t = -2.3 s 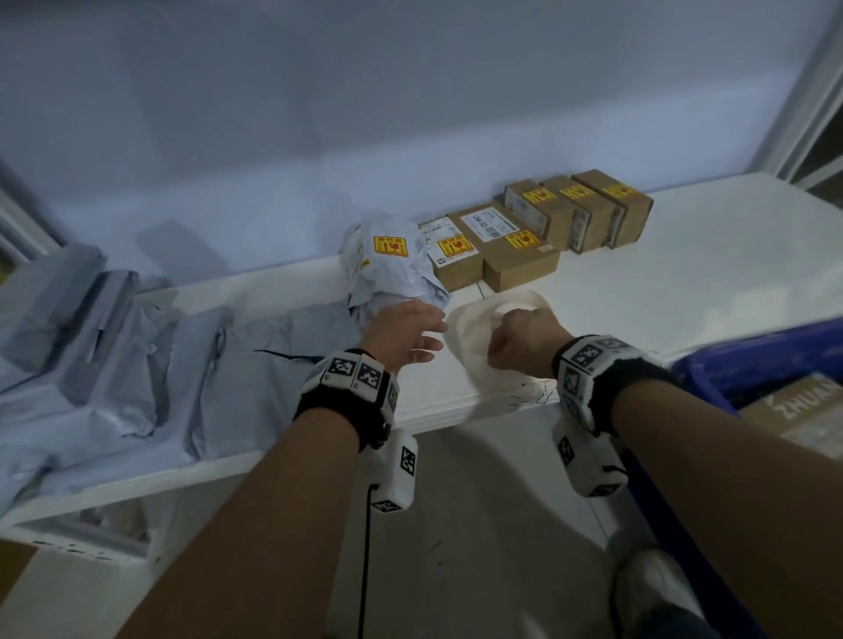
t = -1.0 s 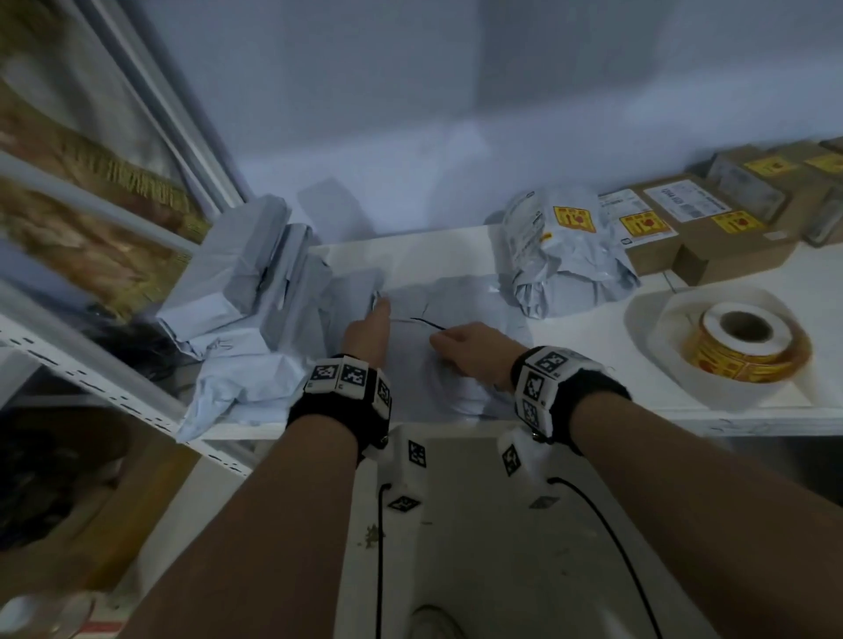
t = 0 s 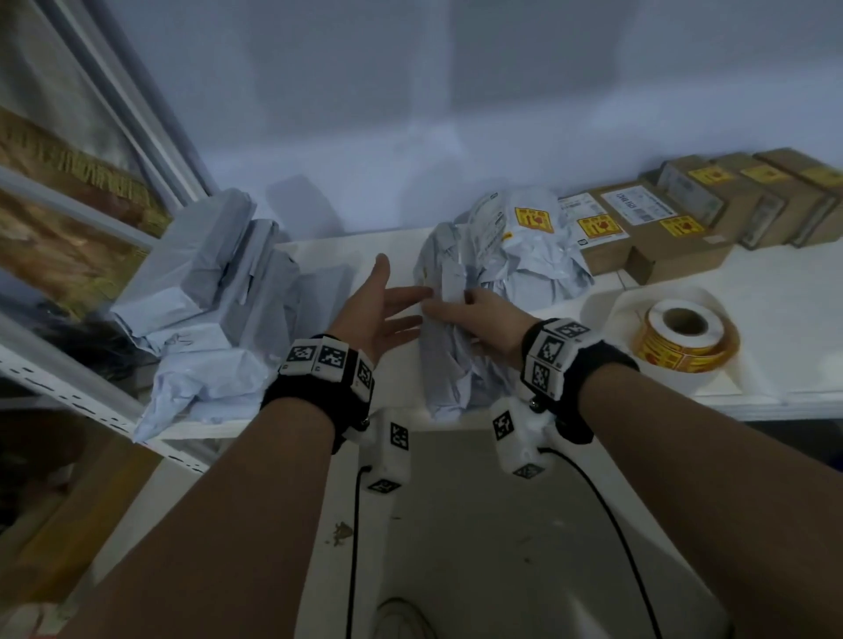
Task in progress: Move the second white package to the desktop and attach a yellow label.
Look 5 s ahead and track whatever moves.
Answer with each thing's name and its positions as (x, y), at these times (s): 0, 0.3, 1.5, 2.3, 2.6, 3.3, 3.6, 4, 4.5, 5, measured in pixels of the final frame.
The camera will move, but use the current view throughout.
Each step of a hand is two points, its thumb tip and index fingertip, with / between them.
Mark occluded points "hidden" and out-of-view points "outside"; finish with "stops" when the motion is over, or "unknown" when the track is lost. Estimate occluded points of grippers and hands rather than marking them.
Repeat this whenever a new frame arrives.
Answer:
flat white mailer with shipping label: (452, 329) (469, 317) (508, 345) (503, 362) (506, 379) (512, 375) (519, 374) (596, 382) stops
roll of yellow labels: (684, 333) (684, 333) (684, 333) (684, 333) (684, 333) (684, 333) (684, 333) (684, 333) (735, 341) (761, 338)
left hand: (388, 254)/(433, 294) (369, 240)/(424, 276) (479, 271)/(457, 284) (446, 335)/(445, 336) (445, 387)/(434, 381) (472, 386)/(474, 375) (475, 375)/(483, 356) (528, 295)/(533, 300) (654, 326)/(647, 319) (750, 393)/(741, 389)
right hand: (415, 309)/(435, 312) (465, 308)/(472, 289) (518, 294)/(509, 285) (533, 319)/(544, 308) (537, 316)/(548, 320) (545, 312)/(558, 291) (546, 313)/(558, 293) (623, 283)/(622, 286) (703, 308)/(691, 309) (766, 356)/(739, 345)

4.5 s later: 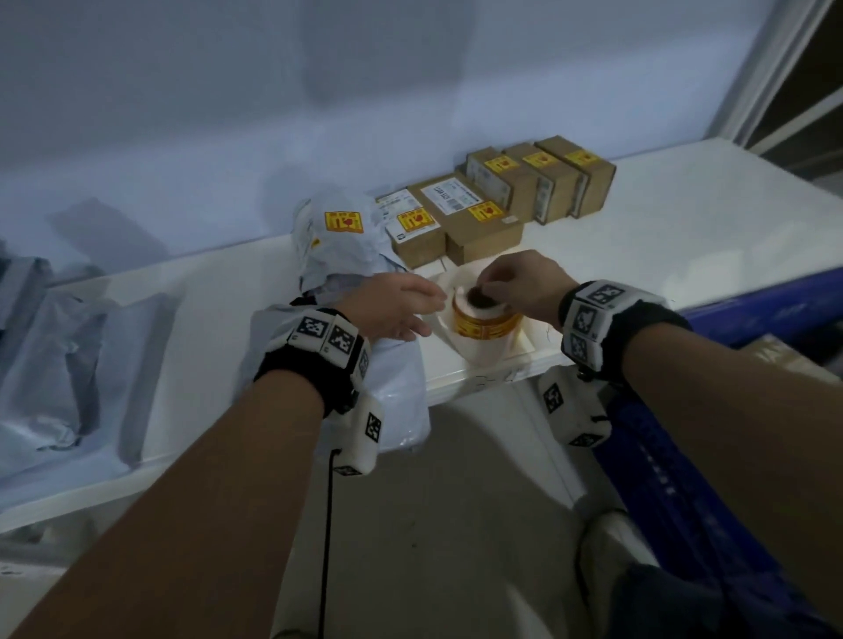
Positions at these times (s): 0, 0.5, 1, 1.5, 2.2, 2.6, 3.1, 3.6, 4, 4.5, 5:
roll of yellow labels: (483, 312) (505, 305) (506, 306) (499, 299) (486, 312) (484, 313) (478, 302) stops
yellow fragile label: hidden hidden (519, 321) (510, 303) (501, 293) (505, 281) (462, 280) (401, 284) (365, 320) (345, 322) (349, 353)
left hand: (447, 307)/(446, 302) (526, 351)/(520, 348) (490, 325)/(500, 309) (495, 320)/(506, 317) (460, 305)/(465, 305) (443, 308)/(448, 297) (469, 286)/(452, 250) (405, 297)/(398, 301) (369, 319)/(376, 304) (336, 322)/(333, 296) (323, 348)/(316, 348)
right hand: (485, 284)/(479, 287) (536, 316)/(515, 311) (524, 293)/(526, 295) (493, 309)/(515, 309) (527, 279)/(517, 284) (543, 269)/(525, 273) (480, 237)/(470, 272) (412, 251)/(412, 285) (353, 293)/(362, 295) (349, 322)/(351, 320) (350, 341)/(356, 347)

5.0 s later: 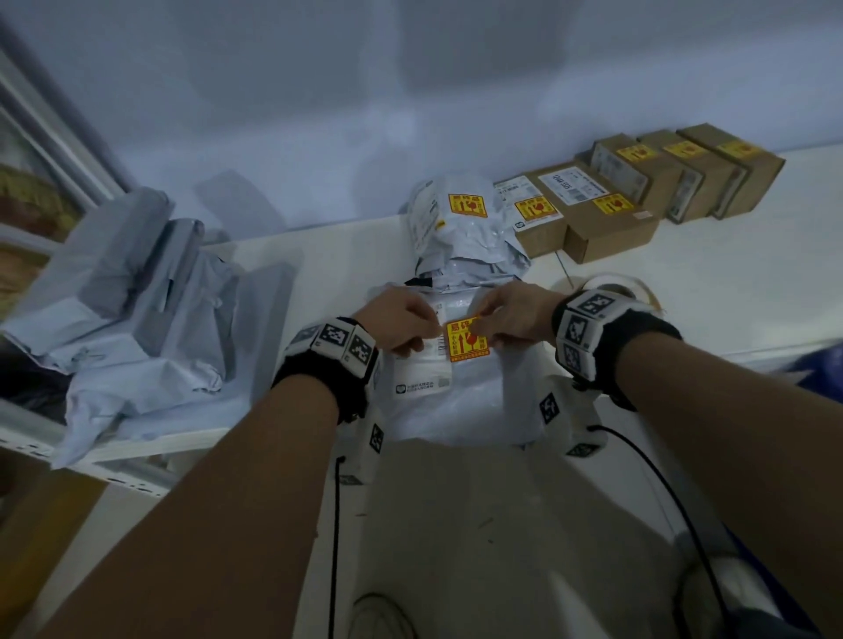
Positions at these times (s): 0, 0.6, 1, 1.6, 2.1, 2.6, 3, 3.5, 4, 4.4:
yellow fragile label: (466, 339) (471, 339) (459, 341) (463, 350) (465, 353) (468, 358) stops
left hand: (439, 331)/(433, 329) (438, 328)/(434, 334) (430, 343)/(428, 344) (424, 350)/(424, 347) (445, 359)/(439, 360) (450, 368)/(453, 368) (449, 370)/(458, 373) (446, 352)/(463, 352) (449, 358)/(454, 364) (454, 355)/(455, 362)
right hand: (469, 326)/(476, 333) (470, 328)/(472, 331) (462, 340)/(469, 342) (470, 342)/(476, 341) (466, 345)/(472, 340) (466, 350)/(476, 338) (466, 353)/(476, 341) (472, 326)/(491, 334) (476, 343)/(462, 353) (486, 346)/(473, 357)

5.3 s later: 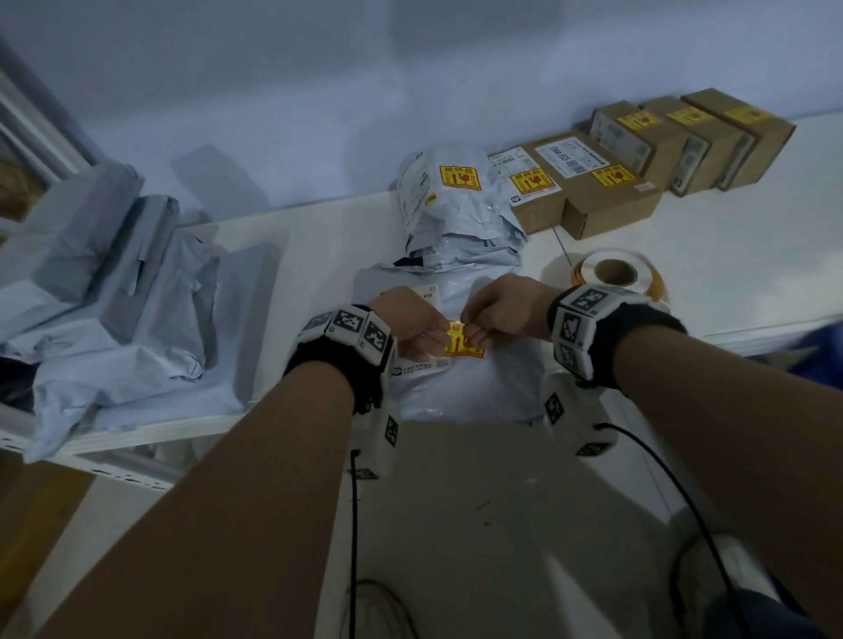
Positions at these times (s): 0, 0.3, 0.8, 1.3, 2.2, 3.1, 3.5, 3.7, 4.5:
flat white mailer with shipping label: (456, 358) (456, 358) (456, 358) (456, 358) (435, 358) (420, 333) (404, 315) (399, 282) (454, 266)
yellow fragile label: (462, 340) (466, 350) (462, 341) (465, 339) (450, 354) (442, 331) (436, 315) (435, 294) (480, 281)
left hand: (442, 321)/(448, 331) (451, 328)/(457, 337) (446, 337)/(457, 346) (424, 322)/(426, 330) (382, 312)/(354, 320) (346, 284)/(362, 287) (326, 267)/(348, 268) (320, 231)/(341, 237) (346, 210)/(377, 218)
right hand: (476, 322)/(462, 329) (472, 322)/(456, 332) (489, 329)/(472, 338) (494, 308)/(489, 323) (474, 285)/(496, 299) (476, 268)/(478, 268) (473, 246)/(472, 252) (483, 220)/(486, 225) (542, 208)/(543, 216)

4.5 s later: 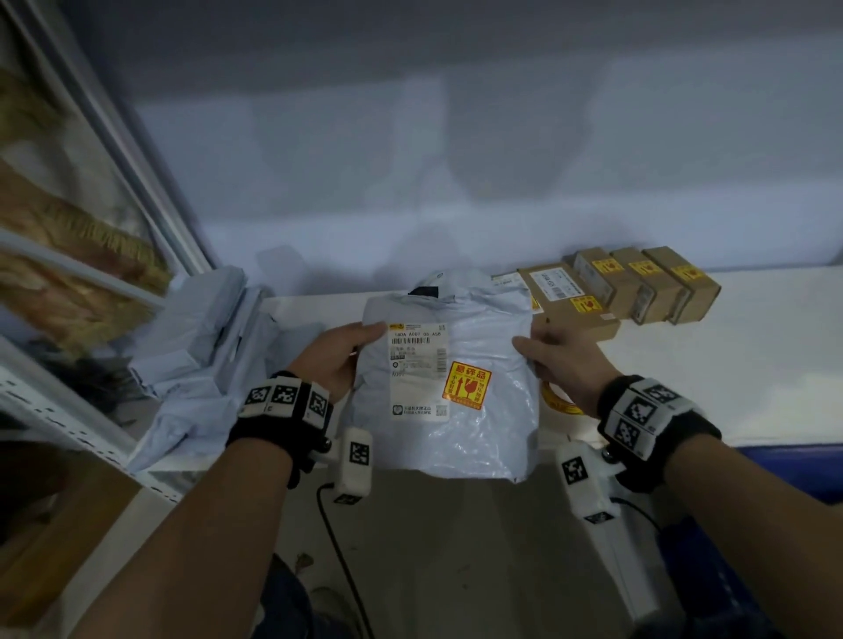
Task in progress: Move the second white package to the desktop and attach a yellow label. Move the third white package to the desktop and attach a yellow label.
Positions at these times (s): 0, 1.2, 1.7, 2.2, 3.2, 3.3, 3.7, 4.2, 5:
flat white mailer with shipping label: (445, 383) (364, 346) (378, 341) (424, 339) (431, 345) (431, 345) (427, 343) (373, 358) (373, 358)
yellow fragile label: (466, 385) (387, 355) (403, 350) (445, 347) (449, 358) (449, 357) (443, 354) stops
crumpled white package with yellow label: (461, 281) (461, 281) (483, 300) (509, 291) (520, 293) stops
left hand: (385, 329)/(404, 336) (319, 319)/(331, 319) (342, 312)/(353, 317) (384, 312)/(393, 316) (401, 330)/(391, 341) (400, 331)/(391, 342) (382, 324)/(375, 329) (357, 284)/(348, 291) (153, 249)/(159, 254)
right hand: (512, 341)/(513, 346) (413, 310)/(421, 319) (445, 290)/(436, 330) (486, 287)/(474, 318) (476, 291)/(483, 313) (475, 293)/(484, 312) (476, 284)/(471, 314) (417, 275)/(415, 293) (230, 261)/(245, 277)

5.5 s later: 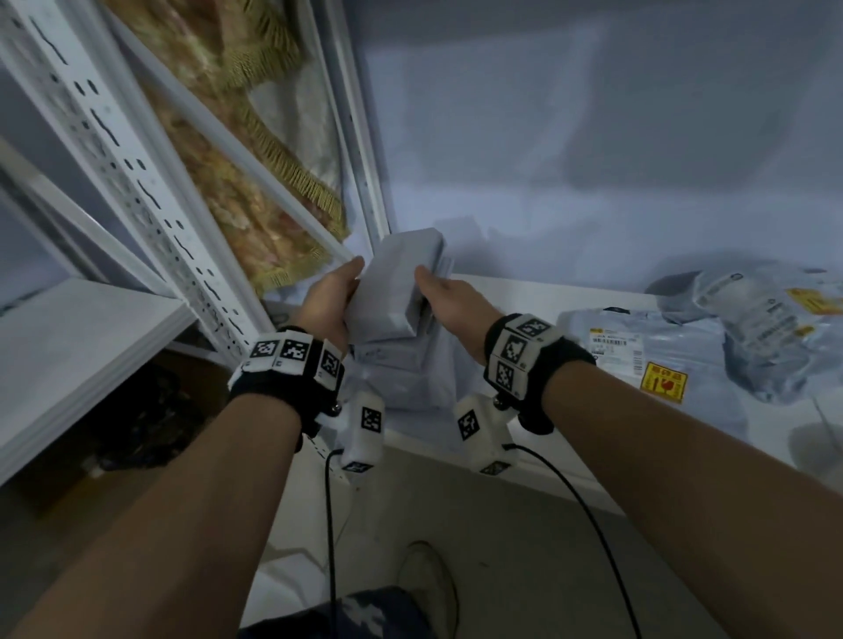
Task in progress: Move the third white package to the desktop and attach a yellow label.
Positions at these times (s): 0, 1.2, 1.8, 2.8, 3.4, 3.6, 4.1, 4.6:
box-shaped white package bundle: (395, 292) (575, 277) (622, 302) (664, 356) (666, 382) (666, 381) (671, 380) (746, 406)
left hand: (369, 263)/(382, 281) (561, 254)/(556, 272) (591, 259)/(632, 305) (660, 333)/(657, 351) (646, 379)/(635, 379) (643, 375)/(632, 379) (618, 362)/(620, 354) (779, 357)/(787, 342)
right hand: (417, 261)/(418, 286) (613, 298)/(595, 305) (662, 321)/(647, 315) (701, 371)/(679, 370) (711, 400)/(692, 408) (713, 401)/(693, 406) (712, 386)/(715, 409) outside

